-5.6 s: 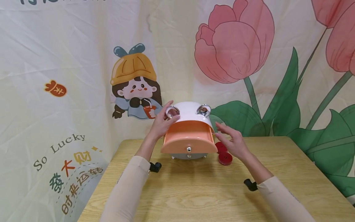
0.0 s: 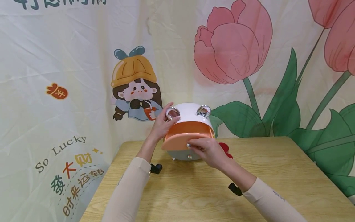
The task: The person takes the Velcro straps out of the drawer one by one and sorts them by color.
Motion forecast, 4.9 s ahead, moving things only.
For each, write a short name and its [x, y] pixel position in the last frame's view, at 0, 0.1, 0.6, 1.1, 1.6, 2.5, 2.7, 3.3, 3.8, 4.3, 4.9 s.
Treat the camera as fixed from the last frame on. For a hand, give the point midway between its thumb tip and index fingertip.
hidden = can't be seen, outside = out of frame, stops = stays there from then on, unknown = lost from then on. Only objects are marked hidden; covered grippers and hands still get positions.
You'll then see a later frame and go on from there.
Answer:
orange drawer: [189, 138] [189, 138] [189, 137] [189, 134] [189, 133] [189, 132] stops
right hand: [179, 146] [179, 146] [178, 144] [179, 141] [179, 140] [179, 139] [179, 138] [178, 137] [179, 137] [178, 137] [179, 145]

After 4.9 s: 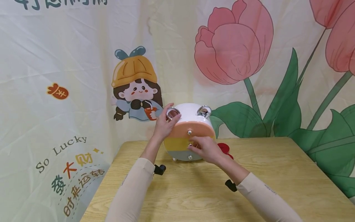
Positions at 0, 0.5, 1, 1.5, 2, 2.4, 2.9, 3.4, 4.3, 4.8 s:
right hand: [179, 146] [179, 148] [179, 147] [179, 146] [179, 147] [179, 147] [179, 149] [180, 152] [179, 155] [180, 157]

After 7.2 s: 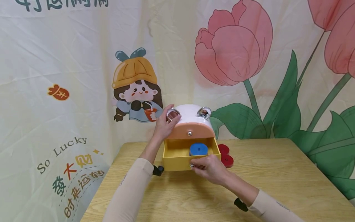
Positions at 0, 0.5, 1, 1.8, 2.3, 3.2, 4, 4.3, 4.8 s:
right hand: [181, 166] [181, 167] [179, 165] [180, 150] [179, 146] [181, 151] [184, 152] stops

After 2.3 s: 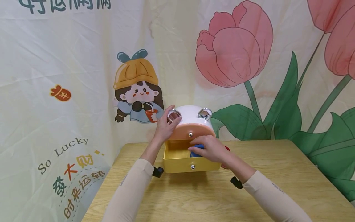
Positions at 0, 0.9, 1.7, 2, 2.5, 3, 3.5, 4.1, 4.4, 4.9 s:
right hand: [180, 147] [182, 152] [185, 152] [185, 153] [186, 153] [186, 153] [184, 152] [182, 150] [182, 148] [184, 143]

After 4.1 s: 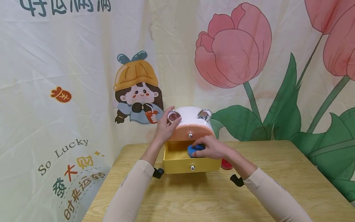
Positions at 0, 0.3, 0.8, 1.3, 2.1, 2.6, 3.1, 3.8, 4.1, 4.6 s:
blue Velcro strap roll: [196, 150] [196, 148] [197, 144] [202, 135] [209, 129] [213, 128] [217, 128] [221, 130] [222, 131] [224, 134]
right hand: [182, 151] [182, 149] [184, 144] [188, 136] [196, 129] [200, 127] [204, 126] [208, 128] [209, 129] [211, 131]

